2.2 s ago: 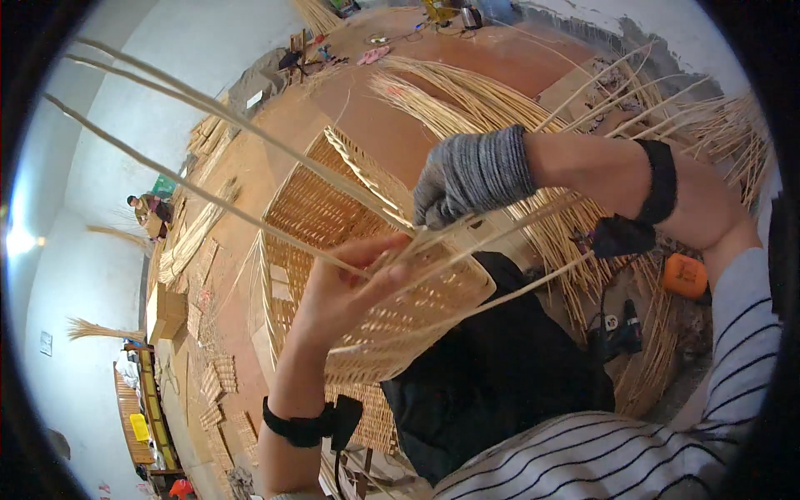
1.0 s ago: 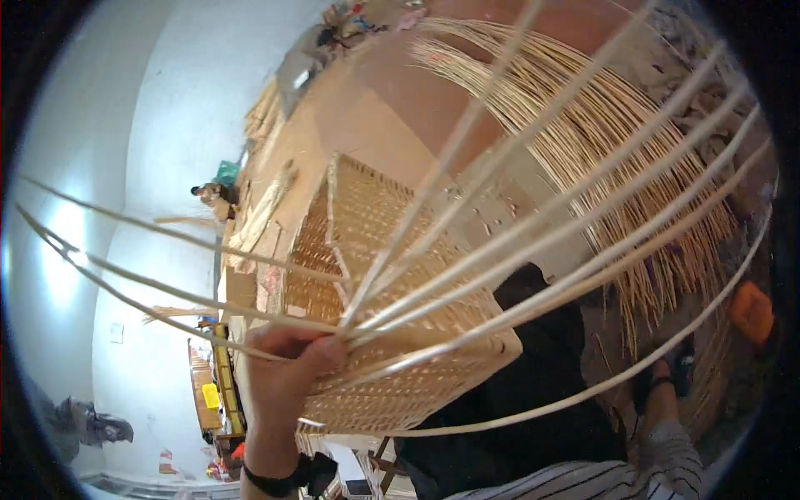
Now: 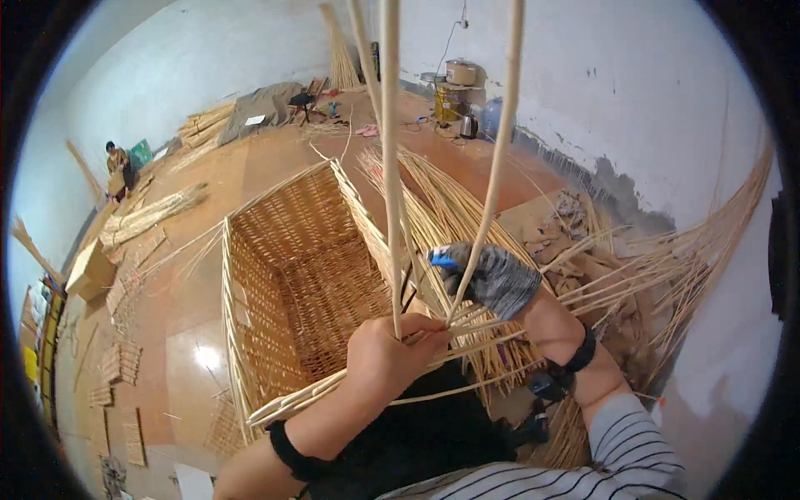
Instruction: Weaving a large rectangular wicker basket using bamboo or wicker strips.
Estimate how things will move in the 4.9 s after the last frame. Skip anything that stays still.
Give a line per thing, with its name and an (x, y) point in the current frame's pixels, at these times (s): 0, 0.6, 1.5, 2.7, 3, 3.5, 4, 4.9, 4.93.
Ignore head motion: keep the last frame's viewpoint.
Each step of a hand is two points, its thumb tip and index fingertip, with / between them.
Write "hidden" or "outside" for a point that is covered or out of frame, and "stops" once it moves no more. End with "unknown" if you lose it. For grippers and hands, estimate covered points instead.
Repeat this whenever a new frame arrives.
rectangular wicker basket: (325, 294) (344, 291) (344, 291) (344, 291) (344, 291) (342, 280) (336, 290) stops
blue and white tape measure: (442, 260) (457, 275) (486, 268) (493, 285) (493, 286) (488, 247) (560, 354) hidden hidden
left hand: (445, 336)/(435, 329) (404, 285)/(408, 278) (260, 375)/(257, 383) (230, 387)/(226, 395) (231, 386)/(227, 396) (395, 321)/(404, 286) (394, 274)/(391, 265) stops
right hand: (455, 259)/(444, 253) (466, 276)/(451, 269) (506, 263)/(509, 244) (485, 287)/(494, 272) (486, 287)/(496, 271) (481, 242)/(480, 243) (557, 375)/(548, 353) (434, 261)/(412, 254) (433, 260)/(412, 253)

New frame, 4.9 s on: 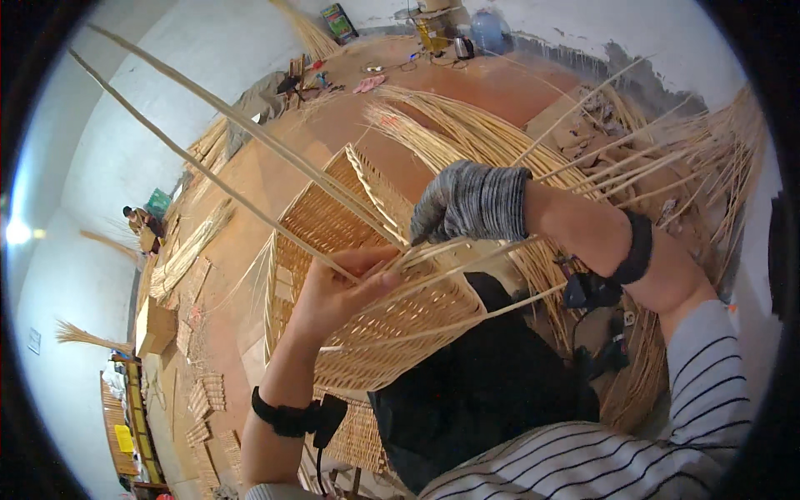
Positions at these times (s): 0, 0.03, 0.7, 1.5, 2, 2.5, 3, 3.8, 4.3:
rectangular wicker basket: (365, 275) (363, 276) (364, 279) (361, 277) (358, 269) (362, 266) (361, 255) (381, 257) (380, 235)
left hand: (397, 272)/(396, 257) (397, 269)/(395, 256) (382, 247)/(377, 242) (395, 239)/(383, 236) (417, 243)/(407, 237) (441, 247)/(426, 243) (480, 241)/(453, 252) (510, 265)/(479, 242) (487, 268)/(473, 222)
right hand: (437, 240)/(413, 238) (436, 239)/(413, 237) (424, 215)/(410, 202) (484, 206)/(466, 206) (468, 243)/(434, 240) (434, 219)/(425, 204) (432, 140)/(420, 138) (387, 179)/(381, 168) (463, 158)/(465, 161)

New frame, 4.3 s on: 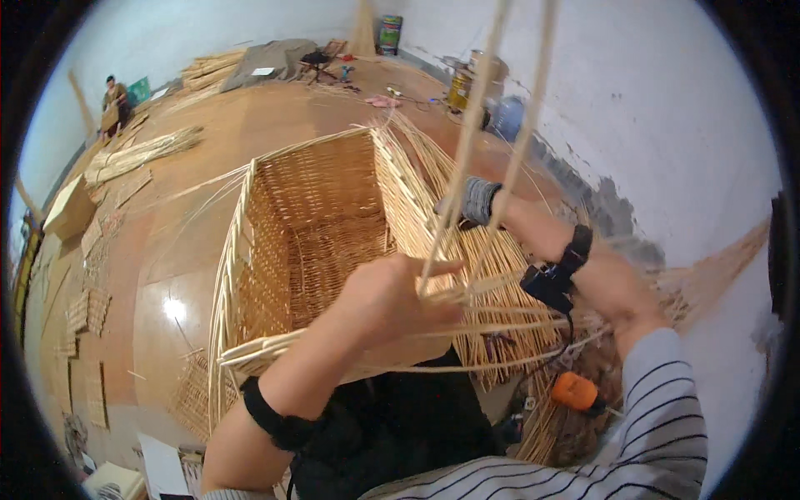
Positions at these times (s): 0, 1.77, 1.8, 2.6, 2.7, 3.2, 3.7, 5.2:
rectangular wicker basket: (331, 250) (316, 306) (318, 303) (320, 285) (322, 283) (333, 256) (330, 244) (356, 217)
left hand: (451, 316)/(448, 274) (346, 219)/(342, 222) (349, 220)/(344, 222) (367, 283)/(348, 256) (372, 278)/(352, 257) (396, 258)/(379, 247) (382, 322)/(359, 300) (381, 322)/(363, 305)
right hand: (444, 217)/(443, 220) (355, 270)/(371, 241) (356, 268)/(372, 239) (405, 241)/(401, 227) (430, 232)/(423, 224) (434, 268)/(439, 265) (396, 255)/(401, 244) (397, 266)/(398, 245)

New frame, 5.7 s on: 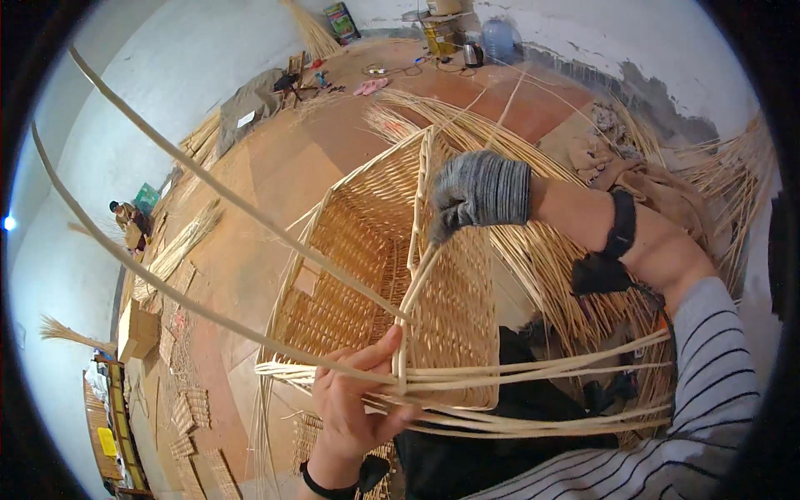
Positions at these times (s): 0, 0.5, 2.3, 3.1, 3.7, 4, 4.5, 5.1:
rectangular wicker basket: (388, 281) (381, 298) (382, 272) (369, 288) (384, 286) (400, 288) (422, 329) (435, 317)
left hand: (425, 397)/(382, 366) (425, 345)/(398, 318) (435, 363)/(422, 322) (488, 336)/(458, 336) (511, 342)/(503, 336) (264, 319)/(223, 286) (410, 491)/(360, 469) (416, 414)/(384, 395)
right hand: (435, 240)/(445, 207) (555, 331)/(550, 306) (440, 264)/(404, 271) (504, 294)/(479, 240) (485, 293)/(494, 218) (510, 332)/(518, 246) (632, 382)/(641, 351) (550, 340)/(550, 315)

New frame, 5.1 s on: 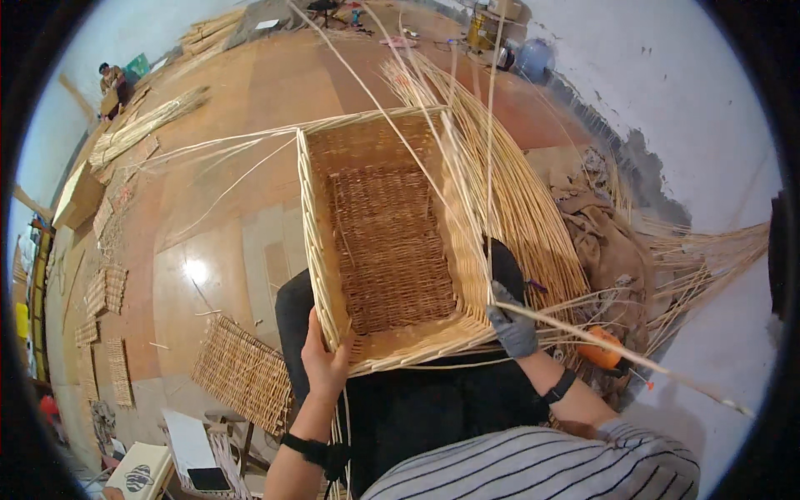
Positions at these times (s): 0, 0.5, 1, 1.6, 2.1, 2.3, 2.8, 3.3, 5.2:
rectangular wicker basket: (394, 244) (382, 231) (401, 224) (404, 222) (409, 228) (402, 232) (400, 239) (393, 230) (421, 229)
left hand: (344, 334)/(320, 303) (407, 205)/(413, 195) (225, 273)/(229, 283) (375, 309)/(368, 313) (373, 147)/(374, 152) (145, 213)/(146, 217) (337, 224)/(344, 229) (435, 201)/(444, 204) (425, 219)/(446, 230)
right hand: (488, 309)/(495, 286) (477, 291)/(475, 267) (481, 294)/(483, 272) (481, 294)/(483, 274) (478, 285)/(481, 265) (479, 283)/(481, 267) (504, 271)/(483, 277) (477, 271)/(471, 220) (638, 291)/(635, 280)

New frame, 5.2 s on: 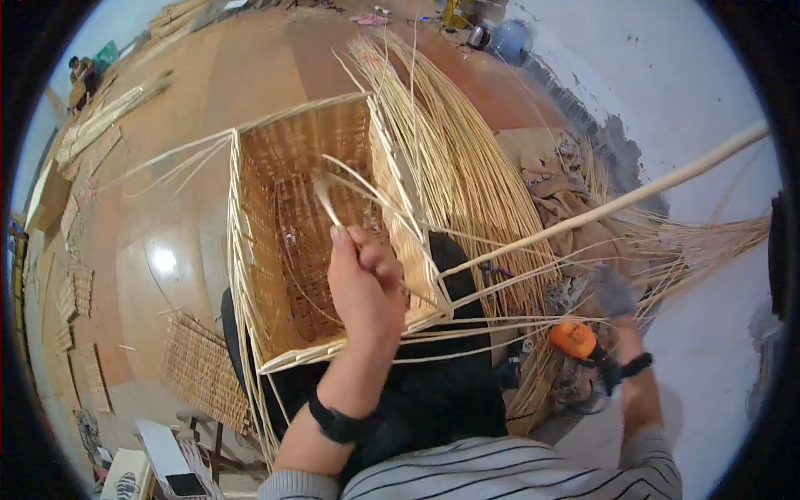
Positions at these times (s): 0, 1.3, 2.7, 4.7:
rectangular wicker basket: (335, 237) (321, 240) (323, 248) (420, 218)
left hand: (340, 225)/(364, 237) (421, 283)/(414, 287) (243, 278)/(238, 270) (26, 235)/(25, 232)
right hand: (601, 284)/(599, 272) (399, 151)/(397, 143) (382, 218)/(401, 189) (465, 179)/(453, 182)

